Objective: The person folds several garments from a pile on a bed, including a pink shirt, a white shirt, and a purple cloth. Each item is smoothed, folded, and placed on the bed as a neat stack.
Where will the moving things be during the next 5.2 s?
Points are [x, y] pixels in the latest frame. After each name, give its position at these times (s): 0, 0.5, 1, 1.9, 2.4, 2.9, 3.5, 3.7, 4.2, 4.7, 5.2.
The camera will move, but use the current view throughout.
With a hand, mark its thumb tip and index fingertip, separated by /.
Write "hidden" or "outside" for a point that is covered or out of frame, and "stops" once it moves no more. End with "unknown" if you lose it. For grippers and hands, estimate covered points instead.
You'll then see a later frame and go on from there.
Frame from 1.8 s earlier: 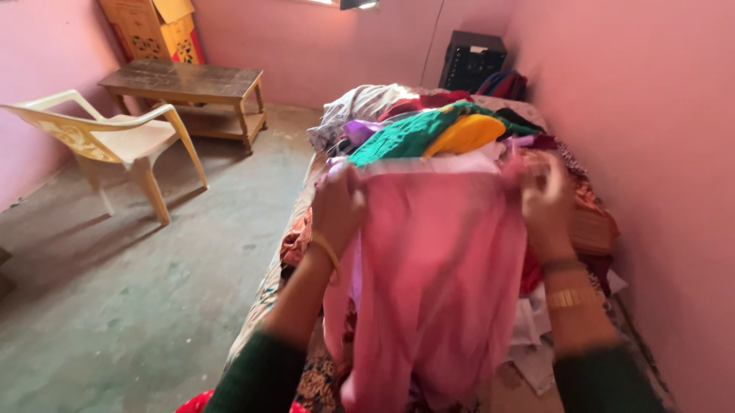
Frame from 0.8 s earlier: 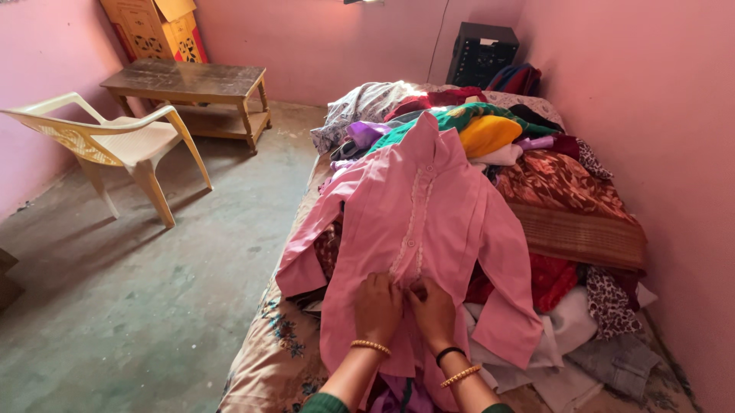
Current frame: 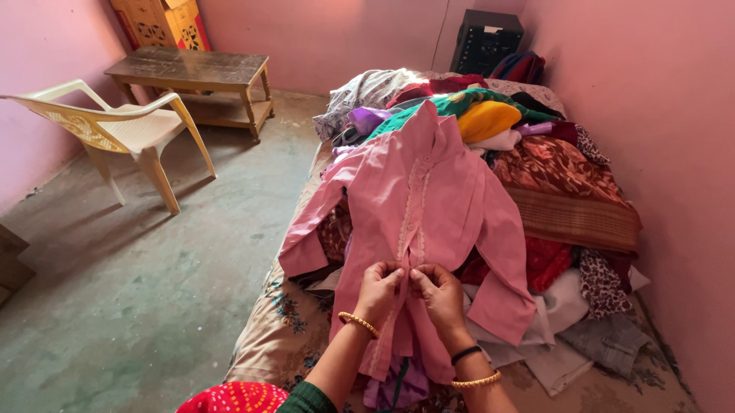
pink long-sleeved shirt: [413, 224] [415, 224] [416, 223] [413, 229] [412, 231] [414, 235] [415, 254] [409, 250] [409, 248] [410, 247] [413, 243]
left hand: [401, 268]/[403, 267] [398, 270]/[405, 269] [407, 276]/[406, 273] [406, 283]/[402, 284] [394, 287]/[397, 284] [383, 285]/[392, 284] [394, 330]/[377, 316] [382, 344]/[379, 328] [389, 338]/[363, 312] [377, 331]/[381, 322] [382, 328]/[380, 327]
right hand: [416, 271]/[414, 272] [419, 272]/[415, 272] [420, 277]/[412, 278] [412, 279]/[415, 289] [411, 287]/[409, 288] [419, 289]/[424, 285] [462, 333]/[459, 335] [459, 339]/[458, 336] [421, 327]/[424, 322] [423, 334]/[416, 332] [414, 325]/[419, 324]

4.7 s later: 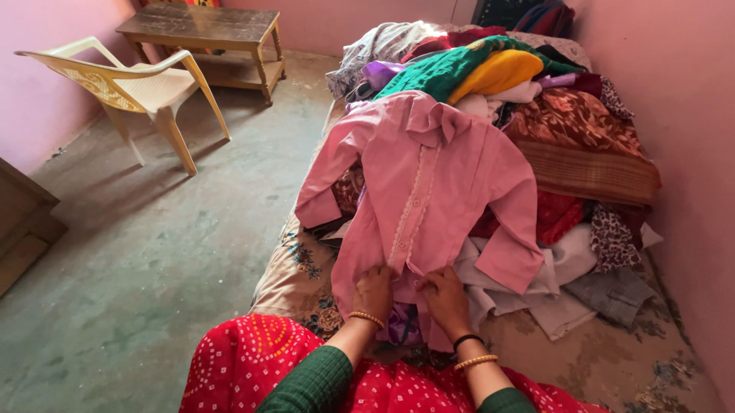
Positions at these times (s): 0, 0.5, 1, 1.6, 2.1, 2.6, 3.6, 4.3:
right hand: [429, 287]/[422, 285] [420, 278]/[426, 278] [415, 281]/[420, 273] [391, 280]/[397, 275] [395, 280]/[397, 279] [399, 278]/[398, 275] [397, 288]/[398, 271] [393, 287]/[405, 276]

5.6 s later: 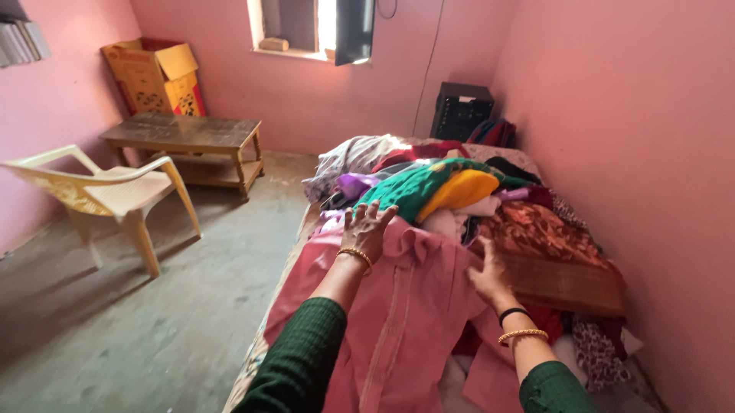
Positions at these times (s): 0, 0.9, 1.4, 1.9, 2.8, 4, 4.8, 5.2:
pink long-sleeved shirt: [396, 315] [453, 375] [502, 159] [470, 262] [427, 291] [424, 286] [441, 281] [442, 282]
left hand: [375, 230]/[395, 205] [357, 237]/[364, 253] outside [407, 283]/[403, 268] [325, 280]/[319, 281] [309, 350]/[283, 327] [383, 365]/[380, 365] [408, 344]/[385, 317]
right hand: [467, 262]/[476, 239] [617, 299]/[589, 291] outside [676, 309]/[683, 310] [588, 353]/[584, 364] [402, 334]/[402, 330] [420, 347]/[394, 364] [479, 352]/[478, 341]

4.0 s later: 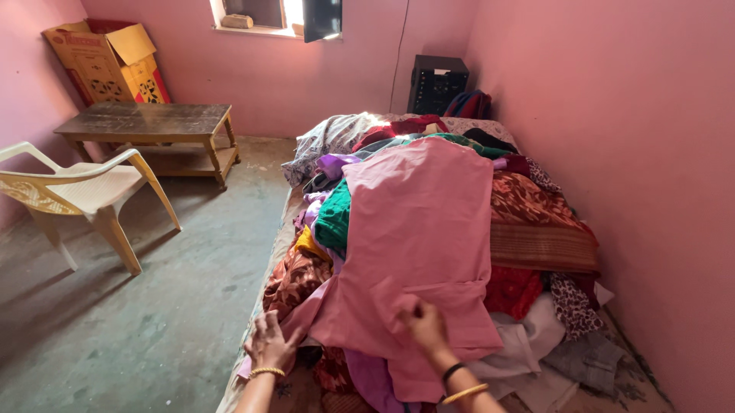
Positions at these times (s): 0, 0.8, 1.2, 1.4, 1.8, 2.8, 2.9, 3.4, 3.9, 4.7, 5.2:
pink long-sleeved shirt: [413, 258] [431, 252] [432, 253] [429, 254] [441, 249] [418, 251] [418, 254] [418, 253] [418, 254] [421, 255] [427, 326]
left hand: [303, 331]/[275, 310] [379, 338]/[375, 338] [402, 316]/[377, 291] [398, 307]/[372, 297] [372, 300]/[365, 287] [401, 348]/[400, 320] [405, 359]/[410, 330] [395, 329]/[394, 319] [382, 342]/[386, 328] [355, 319]/[356, 311] [371, 391]/[378, 393]
right hand: [395, 307]/[394, 303] [414, 318]/[389, 336] [471, 318]/[469, 307] [497, 325]/[498, 315] [468, 307]/[456, 304] [489, 292]/[485, 293] [488, 288]/[485, 287] [483, 264]/[478, 264] [476, 315]/[480, 302] [496, 309]/[498, 307] [532, 380]/[543, 351]

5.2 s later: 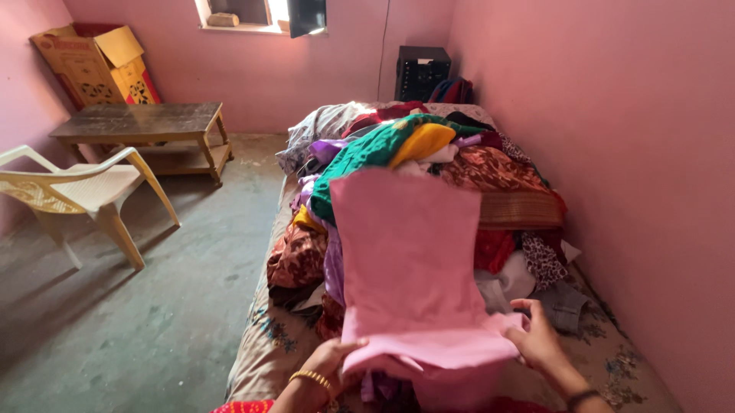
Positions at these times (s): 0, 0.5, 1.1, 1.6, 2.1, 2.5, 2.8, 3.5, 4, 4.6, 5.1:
pink long-sleeved shirt: [411, 285] [420, 321] [418, 315] [419, 323] [419, 344] [417, 348] [415, 343] [418, 338] [422, 346] [417, 344] [410, 346]
left hand: [364, 337]/[371, 340] [356, 340]/[375, 338] [371, 340]/[343, 333] [374, 350]/[372, 353] [365, 346]/[368, 321] [370, 340]/[363, 340] [346, 328]/[333, 320] [373, 319]/[372, 310] [368, 327]/[363, 312] [398, 300]/[402, 285] [346, 336]/[318, 334]
right hand: [502, 325]/[511, 302] [503, 328]/[502, 333] [481, 333]/[499, 331] [481, 326]/[481, 332] [483, 333]/[484, 304] [463, 324]/[459, 318] [455, 297]/[452, 286] [449, 284]/[457, 277] [430, 305]/[424, 298] [441, 313]/[436, 294] [459, 312]/[473, 318]

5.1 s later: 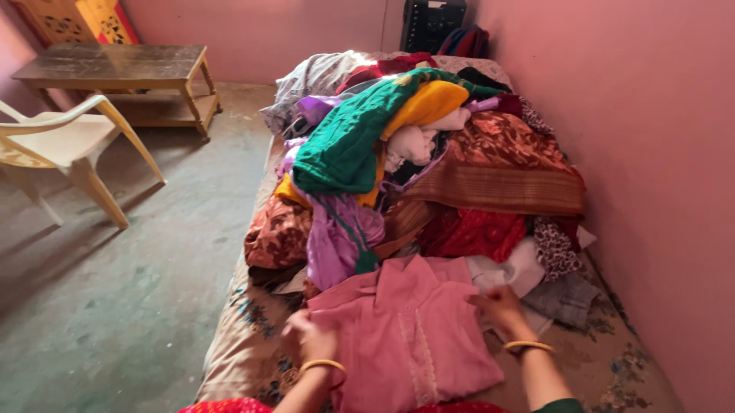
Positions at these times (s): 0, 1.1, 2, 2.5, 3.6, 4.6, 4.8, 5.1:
pink long-sleeved shirt: [408, 333] [376, 332] [367, 336] [556, 334] [672, 405] [668, 402] [689, 399] [685, 402]
left hand: [338, 320]/[308, 317] [341, 302]/[352, 304] [393, 349]/[422, 335] [498, 301]/[507, 273] [642, 364]/[652, 359] [614, 412]/[627, 406] [607, 373]/[627, 365] [622, 364]/[632, 358]
right hand: [464, 297]/[478, 304] [350, 409]/[348, 375] [405, 377]/[415, 352] [646, 342]/[651, 328] outside outside outside outside

